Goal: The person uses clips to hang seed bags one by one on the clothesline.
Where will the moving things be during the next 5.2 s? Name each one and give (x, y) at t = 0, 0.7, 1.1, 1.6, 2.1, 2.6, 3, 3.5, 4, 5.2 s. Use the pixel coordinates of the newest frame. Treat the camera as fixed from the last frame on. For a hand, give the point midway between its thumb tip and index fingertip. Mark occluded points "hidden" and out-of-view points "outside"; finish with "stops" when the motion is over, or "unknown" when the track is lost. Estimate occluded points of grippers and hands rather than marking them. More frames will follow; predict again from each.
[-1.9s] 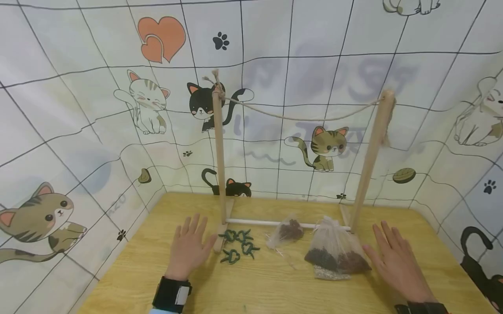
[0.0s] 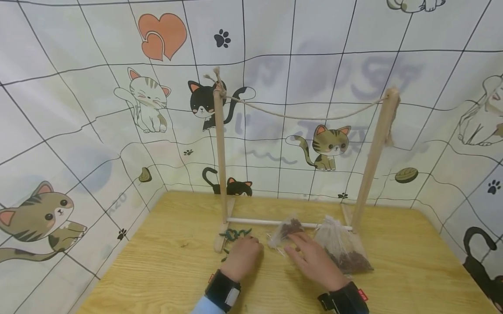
green plastic clip: hidden (258, 246) (275, 244) (283, 245) (273, 237) (258, 231) (259, 234) (258, 238) (259, 237) (241, 112)
mesh bag of reddish seeds: (286, 231) (286, 231) (286, 231) (286, 231) (286, 231) (286, 231) (277, 237) (278, 244) (288, 235) (252, 182)
left hand: (259, 255) (267, 246) (280, 241) (283, 241) (275, 236) (262, 231) (262, 234) (262, 235) (261, 235) (241, 105)
right hand: (288, 241) (287, 242) (282, 244) (281, 245) (286, 243) (290, 238) (281, 234) (286, 240) (289, 232) (261, 164)

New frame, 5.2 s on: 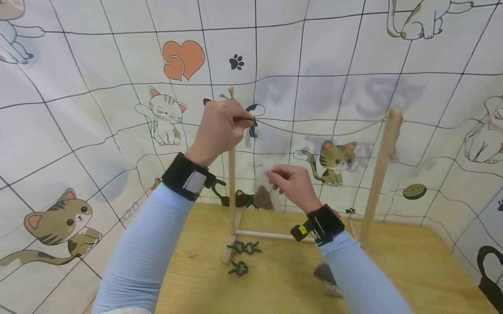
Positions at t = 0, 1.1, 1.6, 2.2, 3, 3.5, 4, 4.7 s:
green plastic clip: (253, 126) (248, 116) stops
mesh bag of reddish seeds: (263, 192) (253, 149) (248, 145) (245, 148) (247, 154) stops
left hand: (254, 120) (250, 103) (251, 107) (254, 114) (242, 116) (239, 152) (241, 192) (244, 228)
right hand: (271, 175) (261, 131) (256, 127) (255, 130) (276, 147) (316, 164) (337, 195) (323, 226)

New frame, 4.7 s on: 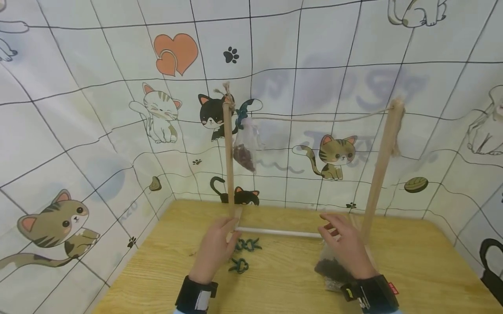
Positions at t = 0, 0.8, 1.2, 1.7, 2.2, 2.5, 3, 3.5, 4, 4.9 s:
green plastic clip: (240, 266) (240, 266) (243, 265) (245, 264) (264, 255) (276, 254) (279, 248) (279, 248) (276, 250) (273, 253)
left hand: (243, 226) (246, 260) (245, 268) (246, 268) (269, 253) (281, 253) (278, 246) (279, 246) (279, 249) (275, 251)
right hand: (323, 223) (275, 251) (266, 262) (267, 262) (277, 254) (283, 256) (290, 251) (288, 254) (293, 252) (343, 241)

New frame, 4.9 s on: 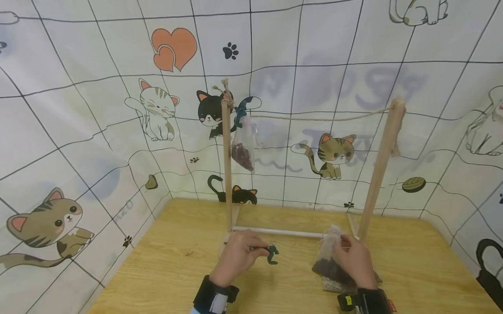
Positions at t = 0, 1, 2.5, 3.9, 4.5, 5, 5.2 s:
green plastic clip: (272, 254) (267, 243) (264, 111) (265, 123) (265, 131) stops
mesh bag of black seeds: (327, 259) (324, 252) (288, 160) (269, 152) (267, 158) stops
left hand: (273, 251) (268, 236) (264, 98) (270, 116) (267, 124) (250, 135) (246, 148)
right hand: (341, 240) (327, 235) (294, 136) (277, 125) (285, 139) (320, 150) (337, 162)

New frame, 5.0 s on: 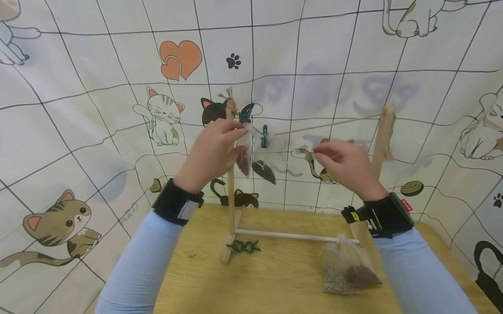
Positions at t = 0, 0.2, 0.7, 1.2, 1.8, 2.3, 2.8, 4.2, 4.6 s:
green plastic clip: (251, 247) (251, 247) (251, 247) (251, 247) (251, 247) (251, 247) (257, 244) (282, 236) (284, 237)
left hand: (251, 140) (248, 152) (245, 189) (249, 216) (253, 232) (259, 243) (257, 249) (284, 239) (288, 240)
right hand: (318, 154) (334, 165) (350, 199) (343, 225) (326, 242) (302, 252) (283, 259) (290, 244) (290, 247)

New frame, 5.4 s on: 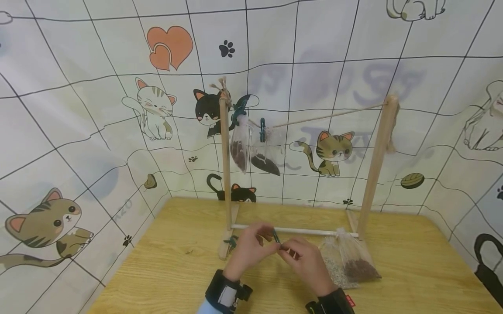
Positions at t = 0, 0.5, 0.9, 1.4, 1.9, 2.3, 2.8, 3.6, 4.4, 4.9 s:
green plastic clip: (276, 238) (273, 238) (272, 246) (273, 249) (272, 250) (273, 247) (278, 234) (283, 149) (288, 121) (288, 126)
mesh bag of pale seeds: (336, 267) (336, 267) (336, 267) (329, 269) (328, 269) (316, 240) (319, 247) (316, 206) (309, 161) (302, 153)
left hand: (280, 238) (277, 238) (275, 242) (275, 243) (275, 242) (276, 239) (280, 229) (285, 142) (291, 109) (291, 113)
right hand: (282, 252) (311, 242) (333, 242) (336, 246) (332, 246) (330, 234) (324, 230) (317, 181) (313, 140) (306, 130)

